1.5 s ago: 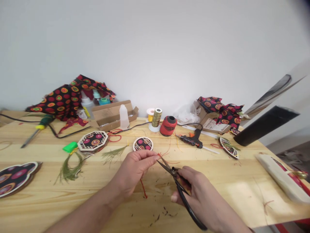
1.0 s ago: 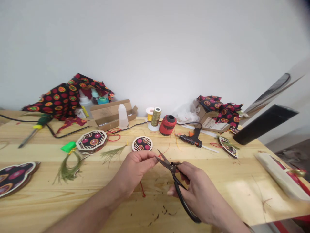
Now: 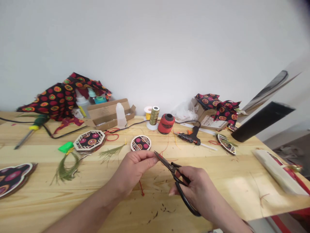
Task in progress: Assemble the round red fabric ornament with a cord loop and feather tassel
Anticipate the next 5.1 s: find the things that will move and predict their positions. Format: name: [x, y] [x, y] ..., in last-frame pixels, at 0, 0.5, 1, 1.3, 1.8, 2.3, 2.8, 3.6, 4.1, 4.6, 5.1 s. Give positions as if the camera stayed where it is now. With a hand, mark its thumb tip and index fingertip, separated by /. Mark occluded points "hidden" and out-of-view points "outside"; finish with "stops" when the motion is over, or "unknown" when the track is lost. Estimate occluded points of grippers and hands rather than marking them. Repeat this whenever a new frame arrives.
black-handled scissors: [176, 176] [220, 166] [222, 165] stops
red cord: [140, 184] [142, 184] [145, 181] [148, 146] [144, 168] [151, 163] [146, 170] [149, 161] [152, 153] [154, 151] [155, 151]
left hand: [160, 157]/[165, 157] [150, 146]/[156, 155] [149, 146]/[155, 149] [147, 145]/[150, 146] [145, 143]/[147, 145] [147, 143]/[147, 147] [150, 145]/[150, 147] [151, 147]/[151, 149] [155, 151]/[155, 153] [155, 151]/[156, 152] [155, 150]/[158, 154]
right hand: [173, 185]/[176, 190] [215, 166]/[224, 176] [196, 151]/[194, 154] [145, 179]/[140, 179] [159, 153]/[149, 150] [154, 165]/[148, 168] [157, 150]/[155, 149] [158, 159]/[155, 164] [155, 155]/[156, 157] [158, 151]/[156, 154] [158, 151]/[157, 153]

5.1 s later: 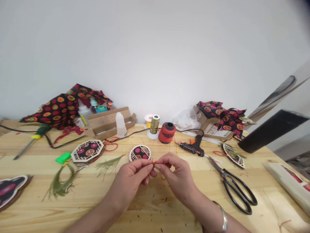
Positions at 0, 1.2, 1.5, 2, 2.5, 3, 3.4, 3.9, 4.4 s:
red cord: [154, 164] [160, 174] [158, 173] [154, 172] [156, 169] [154, 169] [132, 147] [115, 138] [116, 138]
left hand: [154, 164]/[157, 168] [158, 177]/[156, 185] [158, 176]/[159, 181] [154, 165]/[161, 174] [156, 172]/[156, 183] [155, 173]/[152, 187] [132, 150]/[134, 152] [119, 140]/[122, 139] [119, 142]/[122, 141]
right hand: [158, 165]/[156, 167] [159, 183]/[153, 173] [160, 175]/[158, 172] [157, 166]/[161, 171] [158, 167]/[158, 173] [156, 167]/[157, 174] [157, 163]/[155, 157] [135, 169]/[145, 141] [134, 164]/[143, 140]

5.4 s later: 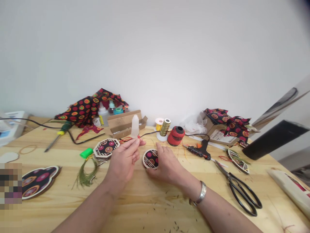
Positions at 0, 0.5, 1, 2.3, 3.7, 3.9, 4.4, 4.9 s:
red cord: [139, 138] [142, 139] [143, 140] [154, 148] [145, 187] [142, 191] [157, 206] [148, 184]
round wood and fabric ornament: [152, 159] [160, 190] [160, 191] [158, 191] [161, 193] stops
left hand: [141, 140]/[143, 141] [145, 142]/[146, 144] [145, 143]/[147, 144] [155, 152]/[158, 153] [145, 189]/[148, 190] [143, 192]/[146, 194] [156, 205]/[163, 213] [154, 205]/[162, 217]
right hand: [150, 167]/[155, 146] [165, 211]/[158, 169] [164, 214]/[157, 176] [154, 207]/[151, 184] [169, 207]/[165, 196] [165, 209]/[162, 206] [165, 207]/[159, 197] [163, 207]/[160, 206]

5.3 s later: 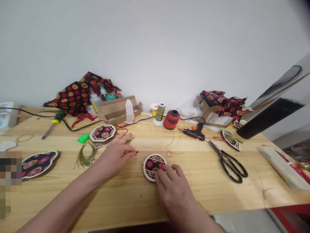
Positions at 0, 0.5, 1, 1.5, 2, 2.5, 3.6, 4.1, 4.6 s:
red cord: [137, 152] [144, 164] [148, 184] [148, 183] [148, 185] [153, 201] [153, 197] stops
small green feather tassel: [129, 140] [133, 148] stops
left hand: [138, 152]/[138, 155] [144, 164]/[147, 167] [148, 183]/[153, 192] [147, 183]/[153, 192] [147, 182]/[150, 194] [148, 200]/[151, 203] [148, 196]/[149, 197] [146, 195]/[150, 197] [151, 202]/[149, 199]
right hand: [158, 181]/[156, 181] [158, 181]/[156, 178] [158, 182]/[155, 178] [153, 182]/[153, 156] [155, 171]/[157, 152] [158, 155]/[159, 160] [153, 151]/[161, 155] [152, 155]/[159, 156] [153, 157]/[159, 160]

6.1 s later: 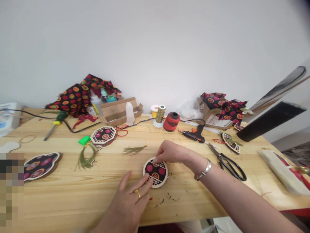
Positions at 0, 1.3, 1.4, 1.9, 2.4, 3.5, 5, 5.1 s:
red cord: [151, 199] [155, 143] [156, 143] [154, 142] [159, 163] [159, 163] [162, 152] [162, 151]
round wood and fabric ornament: [155, 172] [159, 142] [159, 142] [159, 143] [167, 173] [164, 174] [166, 147] [166, 146]
left hand: [143, 198]/[153, 196] [157, 142]/[160, 143] [156, 143]/[160, 144] [155, 142]/[158, 145] [161, 166]/[161, 168] [161, 167]/[164, 164] [164, 152]/[166, 154] [163, 151]/[165, 153]
right hand: [155, 163]/[159, 164] [164, 136]/[167, 141] [165, 137]/[168, 143] [164, 138]/[166, 143] [173, 160]/[160, 148] [172, 157]/[166, 156] [170, 135]/[169, 140] [171, 135]/[171, 136]

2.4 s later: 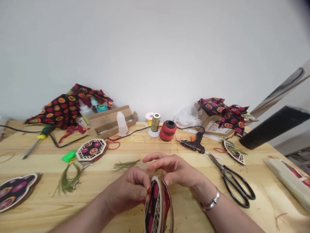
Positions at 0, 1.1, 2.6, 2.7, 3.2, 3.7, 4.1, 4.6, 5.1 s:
red cord: [148, 191] [150, 189] [155, 170] [155, 169] stops
round wood and fabric ornament: [158, 206] [154, 207] [161, 164] [160, 163] stops
left hand: [150, 195]/[150, 197] [151, 196]/[156, 189] [157, 170]/[160, 173] [157, 170]/[160, 172] [156, 169]/[160, 170] stops
right hand: [165, 187]/[150, 170] [164, 183]/[157, 180] [165, 150]/[164, 154] [165, 149]/[166, 150] [166, 150]/[165, 152] [166, 149]/[164, 152] [167, 148]/[165, 151] [166, 149]/[164, 150] [164, 152]/[159, 155]

